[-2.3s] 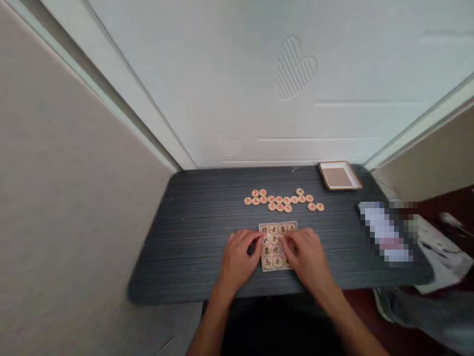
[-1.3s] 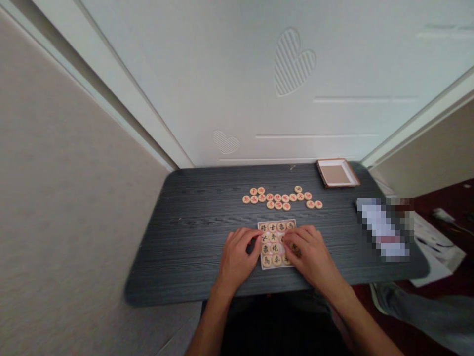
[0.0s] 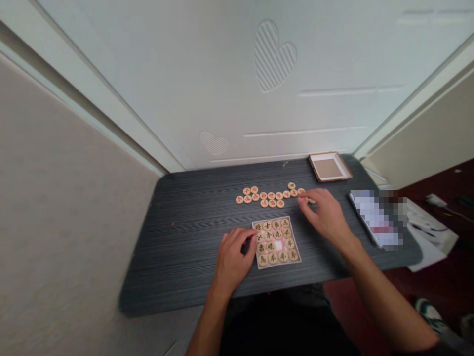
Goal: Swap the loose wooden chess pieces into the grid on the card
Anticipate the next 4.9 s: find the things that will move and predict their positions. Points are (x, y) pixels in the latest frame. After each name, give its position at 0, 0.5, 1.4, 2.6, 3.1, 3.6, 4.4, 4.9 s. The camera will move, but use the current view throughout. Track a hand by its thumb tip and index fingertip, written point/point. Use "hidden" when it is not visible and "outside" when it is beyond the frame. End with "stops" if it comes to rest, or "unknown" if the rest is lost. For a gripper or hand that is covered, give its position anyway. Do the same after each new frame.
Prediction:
round wooden chess piece with black character: (292, 186) (288, 185) (304, 233) (280, 250) (280, 246) stops
left hand: (254, 239)/(258, 236) (254, 240)/(259, 236) (254, 239)/(258, 234) (280, 252)/(285, 246) (254, 243)/(255, 239) (257, 248)/(259, 244) (256, 249)/(260, 245) (259, 252)/(262, 244)
right hand: (300, 201)/(298, 200) (283, 175)/(286, 167) (301, 237)/(298, 230) (287, 262)/(281, 247) (284, 254)/(282, 247) (279, 252)/(279, 250) (291, 247)/(283, 241) (288, 246)/(285, 236)

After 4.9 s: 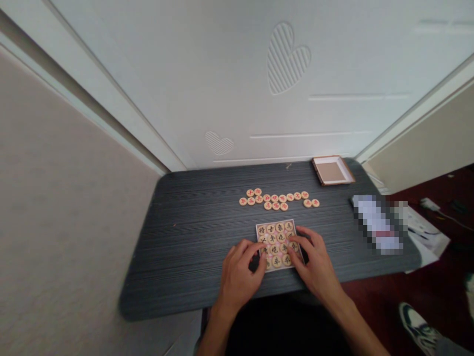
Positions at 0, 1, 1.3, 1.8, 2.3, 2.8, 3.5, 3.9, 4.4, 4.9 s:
left hand: (263, 255)/(266, 247) (272, 265)/(277, 256) (272, 264)/(277, 255) (272, 262)/(274, 247) (275, 262)/(274, 242) (277, 263)/(275, 241) (246, 215)/(246, 206) (245, 208)/(245, 199) (248, 219)/(248, 211) (257, 236)/(261, 229)
right hand: (292, 250)/(289, 240) (299, 253)/(294, 246) (298, 249)/(293, 242) (294, 246)/(291, 234) (286, 243)/(281, 230) (288, 245)/(283, 230) (312, 238)/(305, 231) (315, 236)/(308, 233) (314, 209)/(314, 202) (318, 209)/(318, 204)

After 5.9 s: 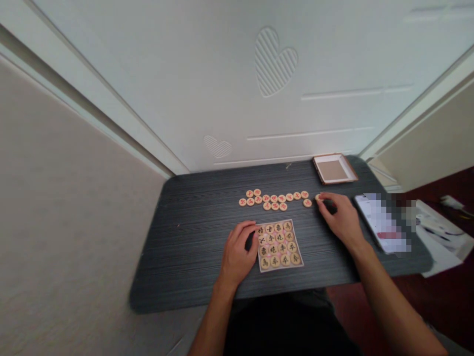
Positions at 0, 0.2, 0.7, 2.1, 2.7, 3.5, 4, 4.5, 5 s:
round wooden chess piece with red character: (318, 198) (317, 200) hidden hidden hidden (307, 203) stops
round wooden chess piece with red general character: (275, 207) (275, 207) (275, 207) hidden (275, 208) (261, 217) (264, 236) (272, 236) (269, 241)
left hand: (255, 236)/(260, 229) (255, 235)/(261, 229) (255, 235)/(260, 229) (277, 210)/(280, 210) (277, 212)/(279, 212) (264, 222)/(268, 213) (269, 241)/(266, 232) (270, 239)/(272, 238) (263, 238)/(265, 237)
right hand: (319, 204)/(318, 199) (318, 204)/(317, 199) (304, 211)/(301, 206) (308, 209)/(303, 206) (310, 209)/(304, 206) (311, 208)/(306, 205) (311, 208)/(308, 205) (281, 241)/(276, 234) (269, 249)/(264, 239)

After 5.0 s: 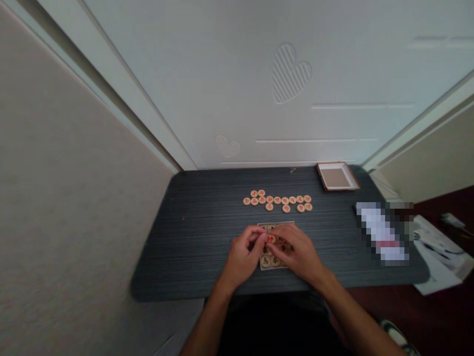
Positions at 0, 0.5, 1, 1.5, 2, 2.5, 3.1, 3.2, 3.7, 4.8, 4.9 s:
round wooden chess piece with red general character: (271, 239) (267, 231) (263, 230) stops
left hand: (265, 236)/(267, 235) (259, 240)/(262, 230) (259, 240)/(263, 232) (259, 241)/(265, 235) (257, 240)/(266, 232) (258, 238)/(262, 227) (262, 233)/(265, 225) (262, 233)/(265, 225) (262, 234)/(262, 224) (261, 234)/(264, 228) (261, 234)/(264, 228)
right hand: (270, 246)/(266, 237) (271, 234)/(266, 229) (264, 231)/(265, 232) (277, 230)/(274, 230) (310, 222)/(308, 220) (309, 222)/(306, 219) (311, 221)/(307, 219) (311, 221)/(307, 219) (311, 220)/(306, 219) (300, 197)/(297, 196) (299, 196)/(296, 194)

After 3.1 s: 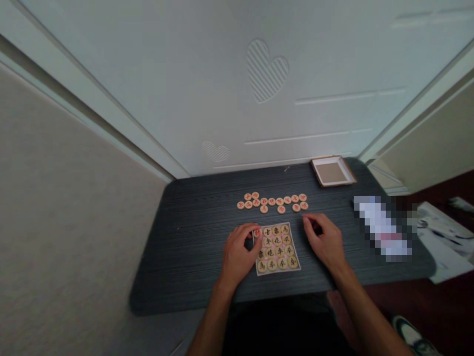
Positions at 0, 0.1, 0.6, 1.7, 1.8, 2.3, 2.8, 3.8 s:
round wooden chess piece with red advisor character: (295, 199) (295, 199) (295, 199) (295, 196) (295, 196) (298, 199) (306, 195) (281, 223)
right hand: (307, 221)/(303, 219) (307, 221)/(303, 219) (307, 221)/(303, 219) (295, 196)/(292, 196) (294, 195)/(291, 194) (301, 201)/(299, 200) (307, 199)/(304, 193) (283, 229)/(277, 218)

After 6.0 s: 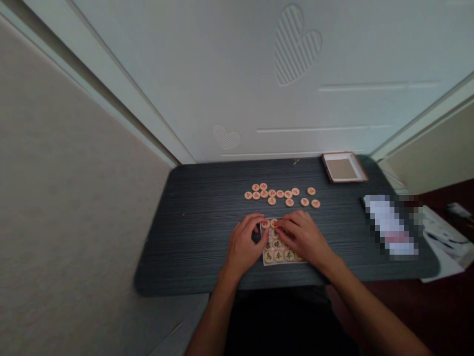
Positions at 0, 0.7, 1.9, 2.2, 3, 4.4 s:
round wooden chess piece with red advisor character: (256, 187) (256, 187) (247, 183) (241, 180) (270, 233) (265, 235)
left hand: (265, 230)/(267, 223) (253, 207)/(254, 201) (250, 184)/(247, 180) (244, 181)/(243, 178) (271, 235)/(271, 232) (262, 240)/(266, 239)
right hand: (278, 232)/(275, 227) (316, 226)/(311, 222) (316, 224)/(311, 221) (315, 224)/(310, 221) (309, 232)/(304, 228) (270, 239)/(270, 242)

